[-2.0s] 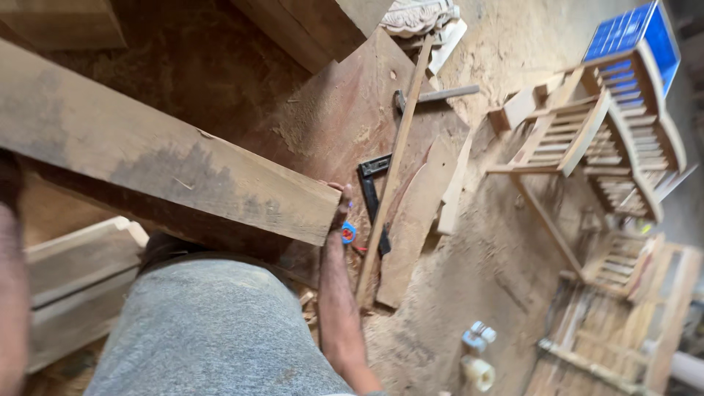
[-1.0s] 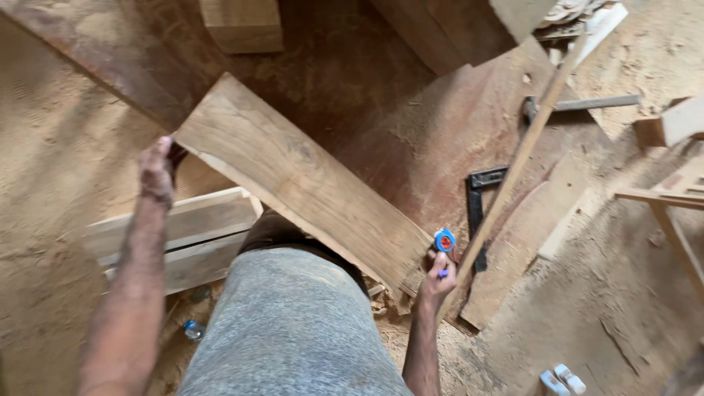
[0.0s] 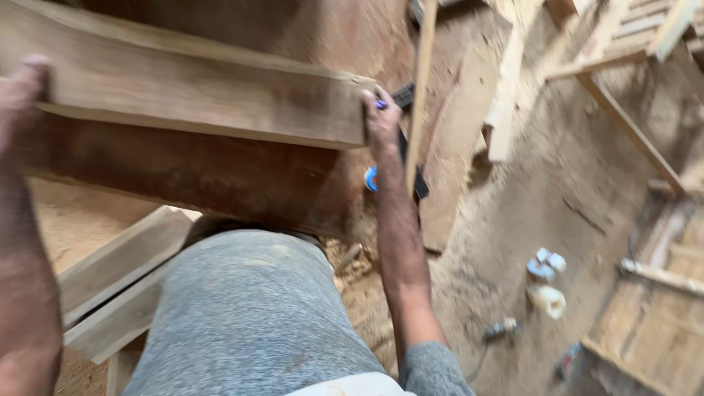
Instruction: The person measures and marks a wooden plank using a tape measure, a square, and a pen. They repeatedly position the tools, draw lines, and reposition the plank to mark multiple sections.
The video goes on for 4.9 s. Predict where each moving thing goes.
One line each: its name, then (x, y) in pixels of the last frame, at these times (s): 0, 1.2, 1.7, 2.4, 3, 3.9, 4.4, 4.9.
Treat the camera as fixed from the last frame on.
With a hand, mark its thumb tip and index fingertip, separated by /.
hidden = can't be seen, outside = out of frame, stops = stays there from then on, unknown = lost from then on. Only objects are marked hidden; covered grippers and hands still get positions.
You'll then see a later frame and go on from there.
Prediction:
thick wooden plank: (198, 88) (214, 143) (200, 157) (207, 142) stops
blue tape measure: (372, 178) (372, 178) (372, 178) (386, 166) (378, 170) (388, 205) (386, 202) (381, 191)
purple-blue pen: (381, 105) (385, 183) (362, 198) (401, 157) (393, 163) (402, 197) (400, 196) (388, 181)
right hand: (362, 86)/(370, 76) (369, 169)/(376, 165) (352, 181)/(359, 183) (373, 164)/(379, 137) (367, 169)/(374, 160) (377, 201)/(389, 206) (376, 199)/(389, 204) (372, 191)/(375, 187)

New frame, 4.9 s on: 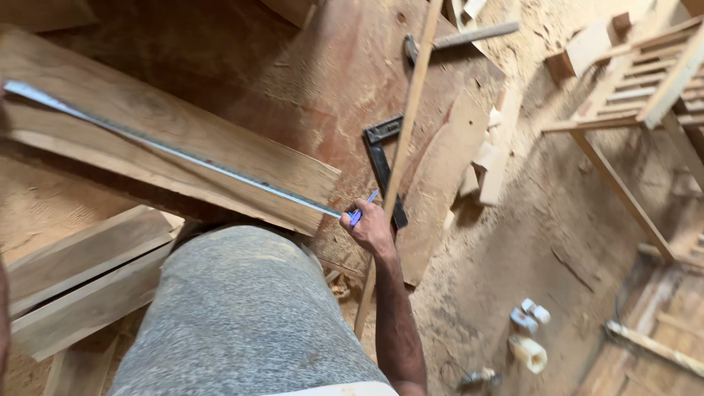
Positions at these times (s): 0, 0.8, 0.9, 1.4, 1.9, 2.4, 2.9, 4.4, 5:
thick wooden plank: (160, 137) (160, 137) (160, 137) (160, 137) (160, 137) (160, 137) (145, 103) hidden (174, 174)
black try square: (376, 155) (376, 155) (376, 155) (376, 159) (388, 116) (323, 86) (281, 111) (360, 253) (321, 246)
purple-blue pen: (362, 209) (367, 214) (365, 211) (385, 189) (395, 136) (344, 104) (296, 121) (366, 272) (329, 262)
right hand: (344, 217)/(349, 214) (348, 205)/(356, 202) (348, 203)/(357, 198) (376, 177)/(386, 166) (371, 125)/(381, 119) (315, 110)/(326, 106) (268, 128)/(290, 123) (349, 256)/(361, 255) (315, 249)/(329, 249)

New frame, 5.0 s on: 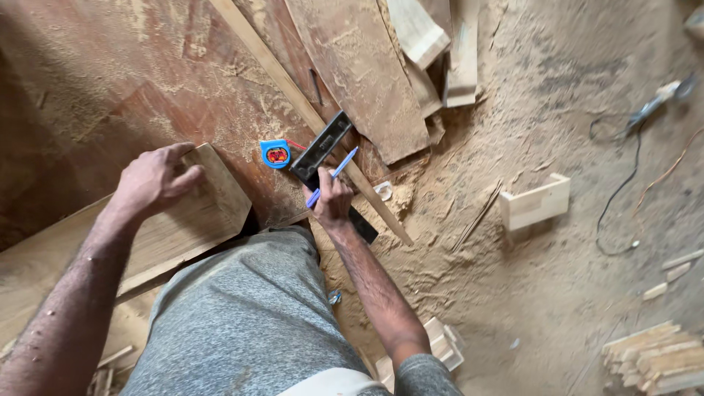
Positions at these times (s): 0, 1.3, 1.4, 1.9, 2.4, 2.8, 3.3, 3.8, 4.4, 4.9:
thick wooden plank: (121, 251) (104, 235) stops
black try square: (311, 171) (293, 178) (230, 189) (208, 155) (208, 159) (201, 159) (187, 138) (215, 150) (265, 57) (270, 53)
purple-blue pen: (331, 177) (310, 175) (271, 197) (279, 228) (312, 216) (258, 213) (225, 154) (289, 220) (341, 113) (384, 96)
left hand: (201, 170)/(190, 146) (196, 223)/(173, 184) (197, 222)/(163, 178) (166, 144)/(164, 123) (181, 149)/(150, 130) (184, 150)/(149, 134) (186, 151)/(153, 139) (201, 137)/(171, 122) (257, 131)/(247, 108) (324, 140)/(308, 110)
right hand: (308, 179)/(319, 168) (287, 181)/(291, 179) (252, 202)/(257, 203) (253, 230)/(264, 219) (286, 211)/(293, 202) (226, 211)/(242, 197) (202, 154)/(211, 151) (264, 213)/(270, 206) (299, 115)/(322, 106) (351, 89)/(362, 81)

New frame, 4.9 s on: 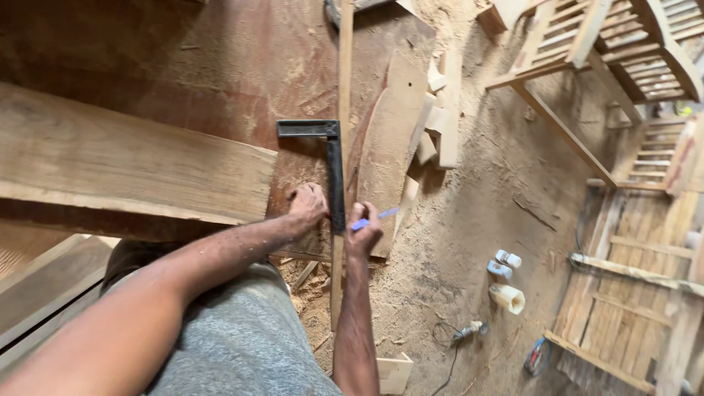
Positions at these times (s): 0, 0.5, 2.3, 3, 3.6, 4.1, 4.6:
blue tape measure: (303, 209) (308, 214) outside outside outside stops
purple-blue pen: (373, 219) (332, 232) (299, 212) (340, 203) (127, 169) (117, 171) (118, 169)
left hand: (308, 220)/(311, 194) (309, 238)/(316, 187) outside outside outside stops
right hand: (359, 202)/(363, 202) (316, 213)/(309, 202) (289, 197)/(292, 198) (342, 183)/(334, 183) (82, 163)/(82, 155) (76, 162)/(70, 156) (76, 160)/(73, 154)

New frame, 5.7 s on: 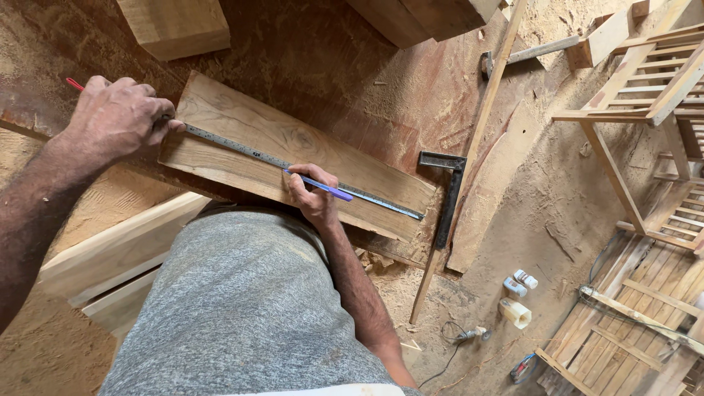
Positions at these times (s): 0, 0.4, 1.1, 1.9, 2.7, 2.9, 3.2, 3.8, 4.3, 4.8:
blue tape measure: (166, 119) (163, 114) (146, 100) (163, 87) (157, 110) (155, 110) (157, 110) (144, 112) (129, 111) (146, 115)
purple-blue pen: (320, 185) (326, 184) (334, 180) (352, 143) (326, 188) (322, 190) (329, 189) (352, 205) (332, 212) (314, 197)
left hand: (179, 131)/(163, 118) (175, 124)/(164, 115) (162, 111)/(150, 107) (175, 93)/(158, 85) (175, 126)/(155, 115) (174, 123)/(159, 112) (173, 123)/(154, 114) (163, 124)/(153, 113) (155, 134)/(136, 112) (167, 135)/(157, 118)
right hand: (294, 176)/(289, 171) (299, 174)/(294, 169) (305, 172)/(300, 168) (320, 132)/(312, 128) (297, 174)/(291, 169) (293, 176)/(288, 171) (302, 175)/(296, 170) (327, 188)/(322, 183) (306, 198)/(304, 190) (287, 187)/(284, 180)

